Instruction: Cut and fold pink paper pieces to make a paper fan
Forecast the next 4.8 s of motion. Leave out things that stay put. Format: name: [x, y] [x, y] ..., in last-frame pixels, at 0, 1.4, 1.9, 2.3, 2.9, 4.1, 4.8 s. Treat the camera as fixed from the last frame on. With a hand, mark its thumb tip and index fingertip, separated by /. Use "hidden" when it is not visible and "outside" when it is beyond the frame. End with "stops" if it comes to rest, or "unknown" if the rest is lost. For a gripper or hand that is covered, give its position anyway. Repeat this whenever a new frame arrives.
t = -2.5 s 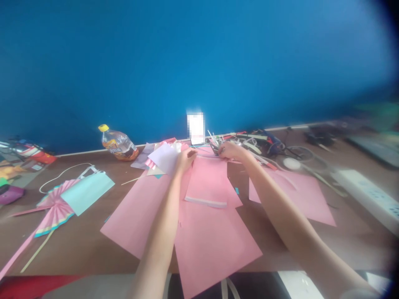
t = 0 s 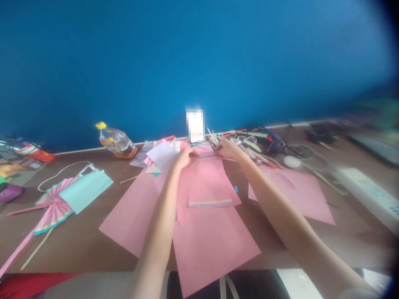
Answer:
left hand: [195, 159]/[199, 155] [197, 160]/[199, 156] [196, 159]/[199, 156] [197, 159]/[202, 155] [196, 159]/[201, 156] [204, 159]/[200, 156] [203, 153]/[203, 154]
right hand: [221, 154]/[216, 154] [223, 155]/[217, 155] [223, 157]/[217, 156] [222, 156]/[217, 156] [221, 156]/[217, 156] [220, 154]/[218, 155] [211, 156]/[211, 159]

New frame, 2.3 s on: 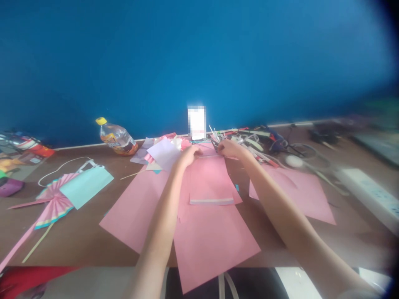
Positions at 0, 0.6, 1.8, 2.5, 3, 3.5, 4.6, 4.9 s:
scissors: hidden hidden hidden hidden hidden hidden [229, 136] [236, 128]
left hand: [198, 157]/[203, 153] [197, 157]/[203, 154] [205, 157]/[201, 153] [205, 150]/[204, 152] [199, 154]/[202, 151] [209, 159]/[207, 160] [208, 152]/[206, 158] [209, 151]/[209, 155]
right hand: [224, 154]/[218, 154] [222, 154]/[218, 154] [222, 152]/[220, 153] [212, 154]/[213, 156] [217, 153]/[215, 154] [214, 153]/[213, 154] [229, 143]/[231, 144] [235, 133]/[238, 138]

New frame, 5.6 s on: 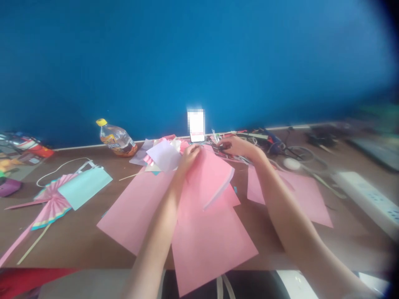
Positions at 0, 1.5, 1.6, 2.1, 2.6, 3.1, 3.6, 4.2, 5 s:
pink paper sheet with taped edges: [209, 174] [211, 177] [212, 177] [213, 177] [213, 178] [214, 181] [214, 182] [214, 178] [214, 178]
scissors: [221, 146] [218, 149] [218, 149] [218, 149] [220, 143] [232, 141] [226, 142] [217, 141] [216, 143]
right hand: [224, 151]/[217, 148] [221, 152]/[214, 151] [220, 153]/[214, 151] [221, 153]/[214, 151] [219, 150]/[215, 146] [226, 137]/[226, 140] [227, 148]/[223, 142] [224, 145]/[213, 140] [222, 146]/[212, 142]

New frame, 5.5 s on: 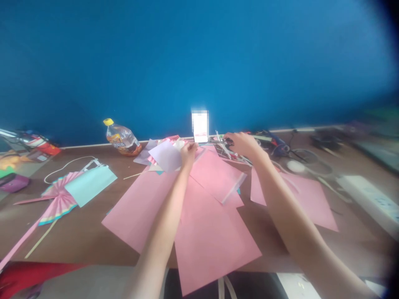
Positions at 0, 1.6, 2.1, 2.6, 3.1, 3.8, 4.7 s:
pink paper sheet with taped edges: [217, 177] [216, 180] [208, 181] [210, 180] [211, 178] [216, 201] [214, 195]
scissors: [227, 141] hidden [240, 142] hidden hidden hidden hidden
left hand: [197, 143]/[198, 146] [226, 174]/[225, 166] [217, 166]/[216, 163] [208, 164]/[214, 156] [209, 158]/[211, 153] [207, 173]/[214, 166] [214, 166]/[215, 164]

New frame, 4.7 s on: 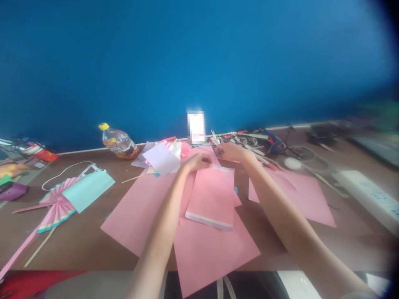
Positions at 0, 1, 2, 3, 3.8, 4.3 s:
pink paper sheet with taped edges: [212, 196] [227, 185] [220, 182] [215, 175] [214, 177] [213, 179]
white paper sheet: [161, 159] [161, 159] [161, 159] [157, 158] [167, 145] [157, 136]
left hand: [212, 166]/[212, 165] [209, 160]/[209, 155] [202, 157]/[198, 161] [180, 151]/[177, 149] [166, 141]/[168, 144] [139, 135]/[140, 132]
right hand: [224, 157]/[218, 155] [222, 158]/[215, 153] [219, 156]/[213, 156] [222, 150]/[216, 150] [218, 150]/[213, 151] [214, 149]/[211, 149]

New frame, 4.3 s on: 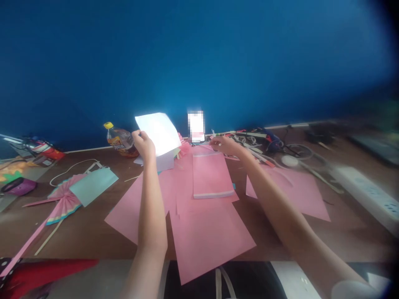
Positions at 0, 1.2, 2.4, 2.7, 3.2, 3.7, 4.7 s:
white paper sheet: [158, 134] [153, 160] stops
small light green paper piece: [176, 153] hidden [198, 151] [199, 152] [202, 146] [199, 145] [195, 142]
left hand: [141, 133]/[143, 130] [180, 154]/[179, 154] [198, 140]/[197, 140] [200, 144]/[199, 145] [189, 140]/[197, 147] unknown
right hand: [213, 147]/[210, 147] [216, 148]/[211, 148] [206, 149]/[203, 145] [205, 147]/[203, 150] [210, 144]/[206, 143] [227, 138]/[222, 132] unknown

